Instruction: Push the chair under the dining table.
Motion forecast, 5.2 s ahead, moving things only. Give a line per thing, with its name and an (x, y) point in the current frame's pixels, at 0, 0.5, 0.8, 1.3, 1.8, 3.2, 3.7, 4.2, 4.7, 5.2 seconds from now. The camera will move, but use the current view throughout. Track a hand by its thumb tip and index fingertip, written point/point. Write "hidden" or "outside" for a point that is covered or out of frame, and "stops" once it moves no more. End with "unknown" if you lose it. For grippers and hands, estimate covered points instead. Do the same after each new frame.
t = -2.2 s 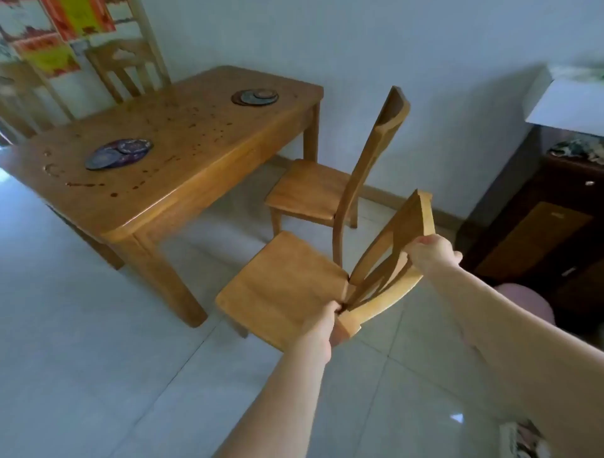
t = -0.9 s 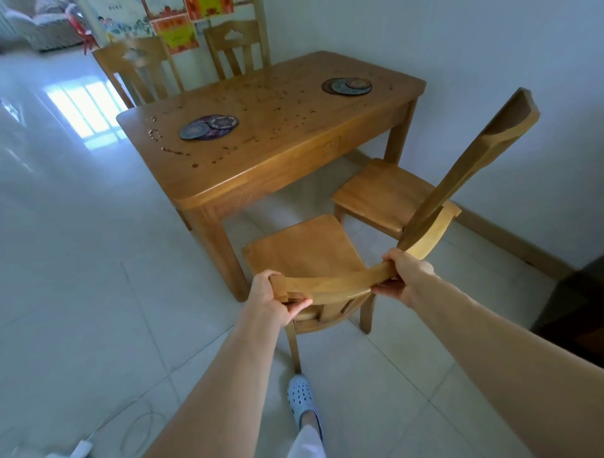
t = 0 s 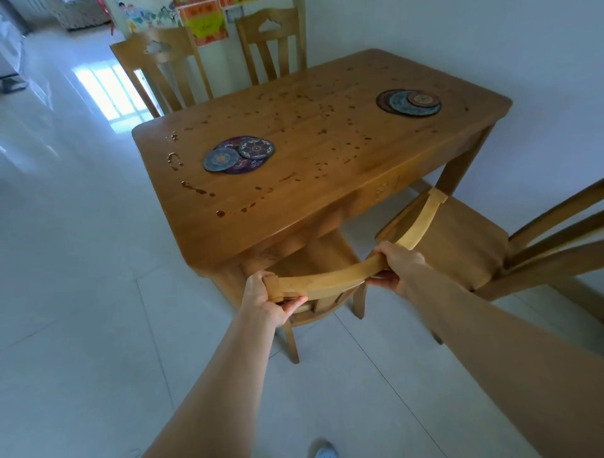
wooden dining chair: (326, 283) (307, 260) (308, 257) (295, 260) stops
wooden dining chair: (486, 255) (486, 255) (486, 255) (486, 255) (513, 238) (471, 219) (451, 190) (445, 176) (454, 172) (456, 187)
left hand: (281, 271)/(281, 282) (258, 239)/(261, 249) (242, 248)/(259, 249) (428, 229)/(436, 229) outside (513, 180)/(493, 193) (461, 146)/(452, 158) (451, 133)/(439, 149) (456, 126)/(449, 144) (516, 100)/(504, 109)
right hand: (370, 252)/(376, 257) (335, 212)/(345, 220) (340, 203)/(345, 221) (459, 209)/(455, 213) outside (572, 174)/(581, 178) (512, 136)/(512, 143) (494, 124)/(498, 130) (504, 112)/(501, 127) (561, 89)/(541, 98)

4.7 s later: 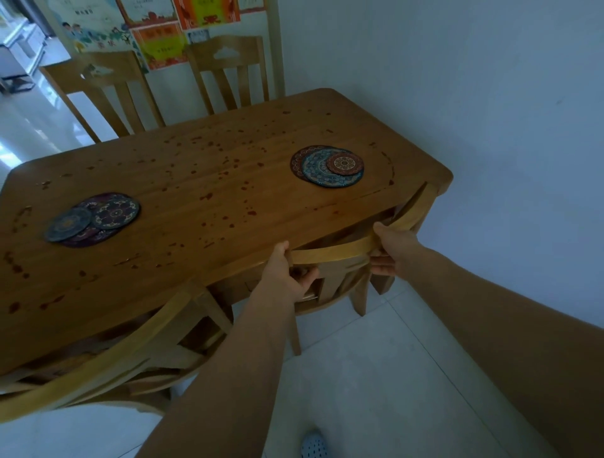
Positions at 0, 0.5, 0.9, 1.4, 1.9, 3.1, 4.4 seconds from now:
left hand: (297, 239)/(296, 257) (261, 274)/(273, 271) outside unknown
right hand: (373, 223)/(381, 236) (353, 258)/(345, 255) (247, 446)/(208, 417) unknown

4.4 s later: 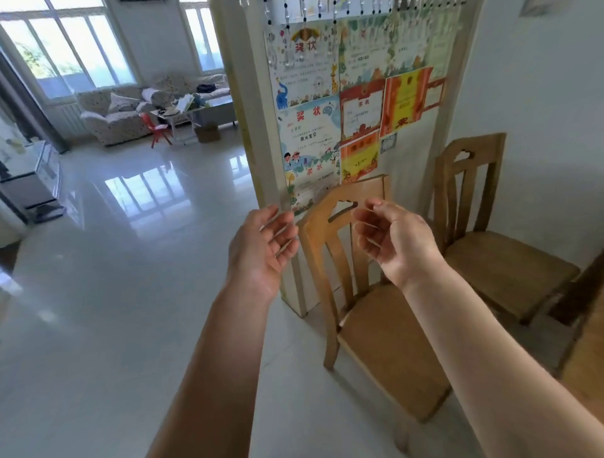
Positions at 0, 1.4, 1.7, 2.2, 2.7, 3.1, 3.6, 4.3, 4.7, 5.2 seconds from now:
wooden dining chair: (373, 312) (355, 258) (374, 266) (421, 286) (470, 314) (498, 321) (505, 325) (540, 260) stops
wooden dining chair: (486, 236) (486, 236) (486, 236) (486, 236) (486, 236) (486, 236) (486, 236) (486, 236) (486, 236) (466, 221)
left hand: (274, 212)/(281, 208) (328, 216)/(326, 216) (337, 229)/(339, 223) (382, 253)/(382, 245) (449, 287)/(450, 283) (494, 310)/(490, 304) (508, 315)/(495, 307) (472, 182)/(475, 186) (447, 139)/(449, 141) (450, 131)/(450, 132)
right hand: (376, 207)/(363, 202) (306, 220)/(321, 218) (321, 235)/(332, 229) (365, 265)/(370, 261) (430, 301)/(432, 294) (469, 324)/(469, 317) (471, 329)/(474, 321) (469, 189)/(486, 183) (456, 144)/(466, 138) (454, 136)/(454, 134)

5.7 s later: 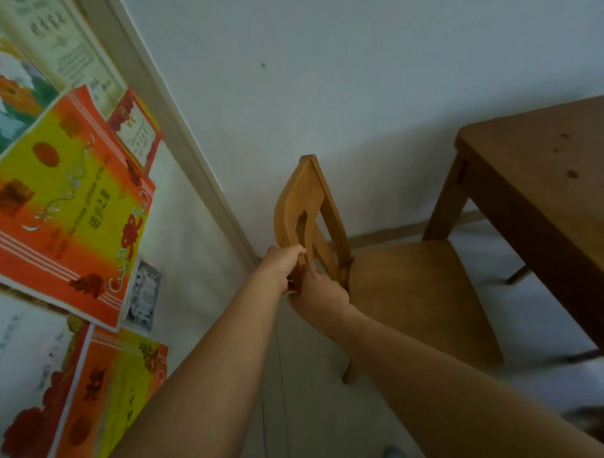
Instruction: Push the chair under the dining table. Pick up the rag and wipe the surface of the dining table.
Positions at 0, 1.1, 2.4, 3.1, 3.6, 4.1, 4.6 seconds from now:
wooden dining chair: (368, 279) (435, 267) (470, 262) (488, 274) (488, 274) (488, 274) hidden
left hand: (306, 250)/(301, 253) (478, 266)/(442, 248) (583, 243)/(528, 238) outside unknown
right hand: (293, 294)/(295, 272) (472, 300)/(480, 294) (594, 285)/(588, 275) outside unknown

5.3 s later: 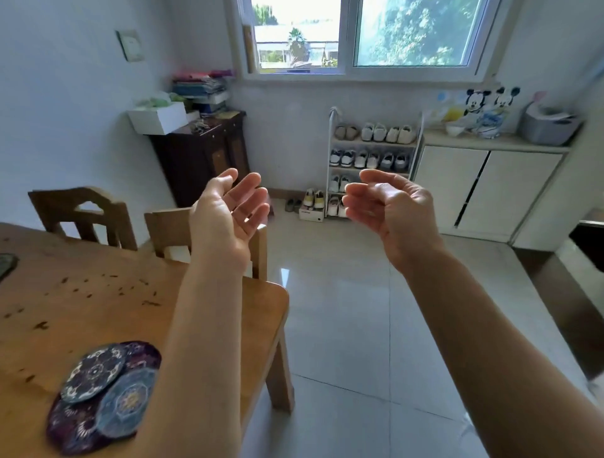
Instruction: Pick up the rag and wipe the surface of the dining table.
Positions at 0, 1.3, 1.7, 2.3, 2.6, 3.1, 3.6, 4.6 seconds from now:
green and zigzag-patterned rags: (200, 126) (200, 126) (200, 126) (200, 126) (200, 126) (200, 126) (196, 130) (183, 99)
left hand: (228, 179)/(238, 172) (253, 106)/(257, 101) (222, 90)/(224, 87) (203, 84)/(204, 81) (199, 87)/(200, 85) (184, 102)/(185, 102) (176, 112)/(177, 113) (179, 99)/(178, 101)
right hand: (370, 192)/(360, 178) (305, 96)/(301, 92) (265, 83)/(260, 80) (231, 80)/(227, 77) (223, 80)/(219, 78) (204, 96)/(200, 95) (198, 126)/(188, 127) (185, 96)/(179, 96)

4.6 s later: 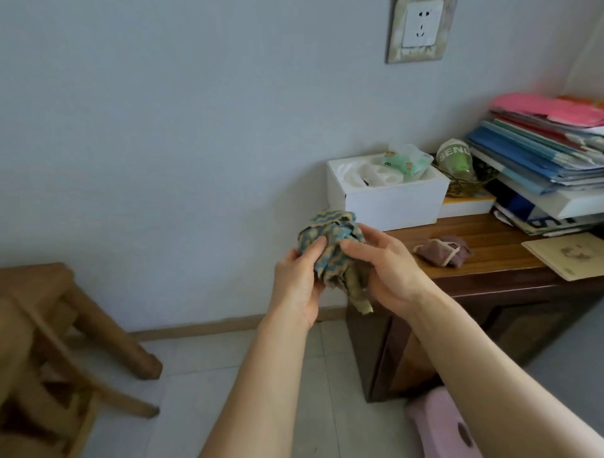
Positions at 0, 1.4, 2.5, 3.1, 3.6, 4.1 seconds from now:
green and zigzag-patterned rags: (335, 250) outside outside outside outside outside
left hand: (328, 242)/(328, 239) outside unknown
right hand: (341, 247)/(337, 231) outside outside outside outside outside

